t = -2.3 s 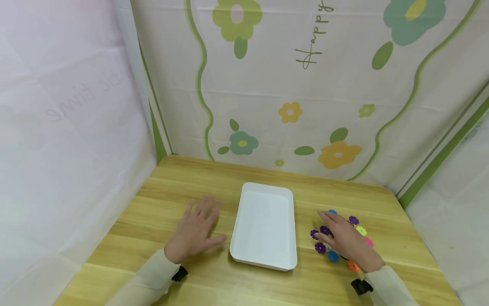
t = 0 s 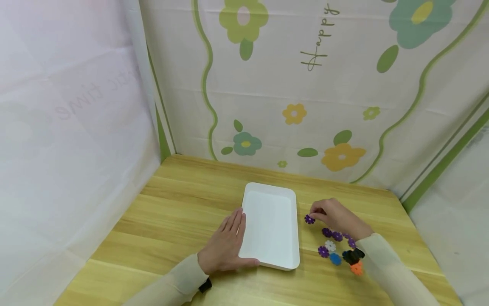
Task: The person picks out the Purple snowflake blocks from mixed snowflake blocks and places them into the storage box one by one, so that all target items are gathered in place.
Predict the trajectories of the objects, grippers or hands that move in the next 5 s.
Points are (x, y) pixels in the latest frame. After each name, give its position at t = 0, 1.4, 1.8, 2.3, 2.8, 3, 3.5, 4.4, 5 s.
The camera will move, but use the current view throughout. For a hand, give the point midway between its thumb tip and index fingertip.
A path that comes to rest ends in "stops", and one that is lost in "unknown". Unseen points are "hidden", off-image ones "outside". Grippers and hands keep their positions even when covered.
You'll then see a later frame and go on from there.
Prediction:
purple snowflake block: (309, 219) (256, 195) stops
purple snowflake block: (327, 232) (327, 232) (327, 232) (327, 232) (327, 232) (327, 232) (327, 231) (317, 228) (281, 213)
right hand: (312, 219) (259, 194) (259, 193) (269, 197) (302, 220) (318, 226) (327, 234) (322, 228) (285, 212)

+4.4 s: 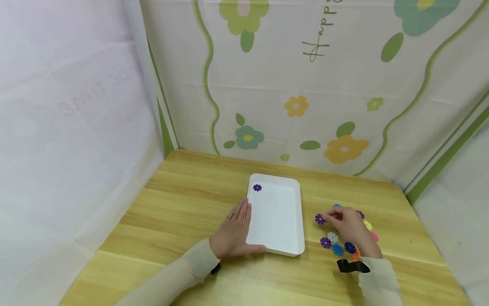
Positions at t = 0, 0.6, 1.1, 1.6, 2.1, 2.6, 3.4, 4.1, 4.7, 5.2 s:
purple snowflake block: (320, 219) (283, 205) (260, 196) (257, 198) stops
purple snowflake block: (325, 243) (325, 243) (325, 243) (325, 243) (325, 243) (325, 243) (325, 243) (325, 245) (316, 228) (285, 214)
right hand: (325, 219) (288, 204) (264, 196) (260, 198) (263, 197) (293, 200) (324, 242) (324, 246) (317, 227) (287, 213)

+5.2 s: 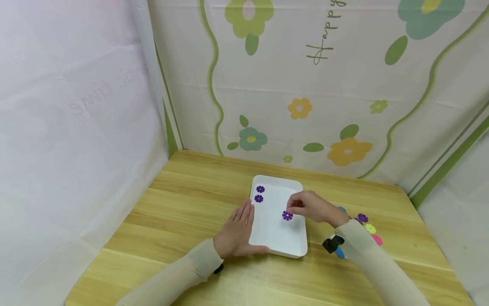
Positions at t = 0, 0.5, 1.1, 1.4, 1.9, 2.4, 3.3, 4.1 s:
purple snowflake block: (287, 215) (263, 208) (258, 209) stops
purple snowflake block: (362, 218) (362, 218) (362, 218) (362, 218) (362, 218) (362, 218) (362, 216) (350, 212)
right hand: (289, 214) (264, 206) (260, 208) (263, 207) (296, 207) (350, 211) (366, 221) (355, 213)

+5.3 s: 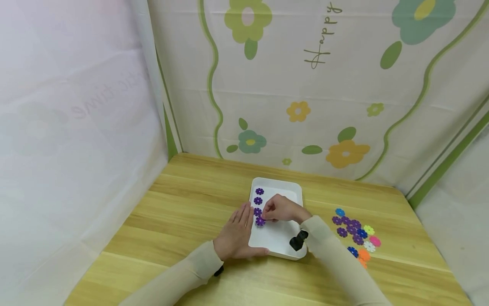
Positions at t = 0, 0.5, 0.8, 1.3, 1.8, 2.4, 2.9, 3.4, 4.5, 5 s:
purple snowflake block: (355, 224) (355, 224) (355, 224) (355, 224) (355, 224) (355, 223) (354, 223) (354, 223) (337, 218) (302, 223)
right hand: (264, 219) (259, 222) (266, 221) (308, 221) (355, 230) (360, 226) (359, 228) (359, 228) (343, 218) (305, 223)

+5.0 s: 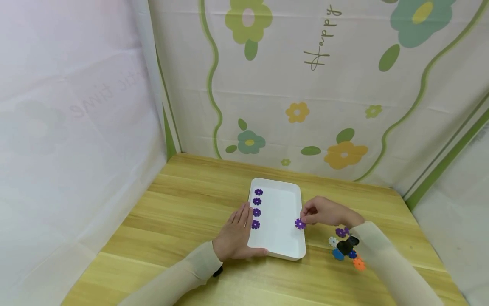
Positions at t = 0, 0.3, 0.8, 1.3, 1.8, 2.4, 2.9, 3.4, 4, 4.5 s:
purple snowflake block: (300, 224) (279, 228) (258, 237) (255, 238) stops
right hand: (304, 223) (283, 227) (261, 235) (258, 238) (267, 232) (315, 215) (335, 222) (335, 223) (337, 223) (333, 214)

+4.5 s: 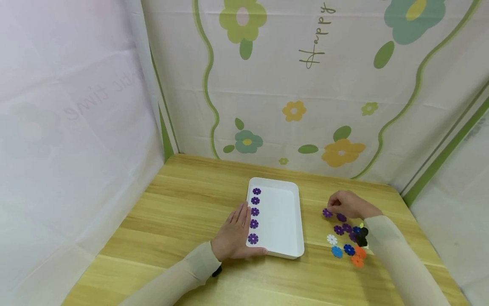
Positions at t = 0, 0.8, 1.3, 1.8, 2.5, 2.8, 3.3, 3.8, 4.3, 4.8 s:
purple snowflake block: (327, 212) (291, 192) (285, 191) (283, 194) stops
purple snowflake block: (342, 218) (342, 218) (342, 218) (342, 218) (342, 218) (342, 218) (342, 218) (341, 216) (342, 217) (332, 208)
right hand: (331, 212) (295, 191) (287, 190) (286, 192) (311, 194) (330, 204) (345, 219) (344, 221) (346, 220) (335, 209)

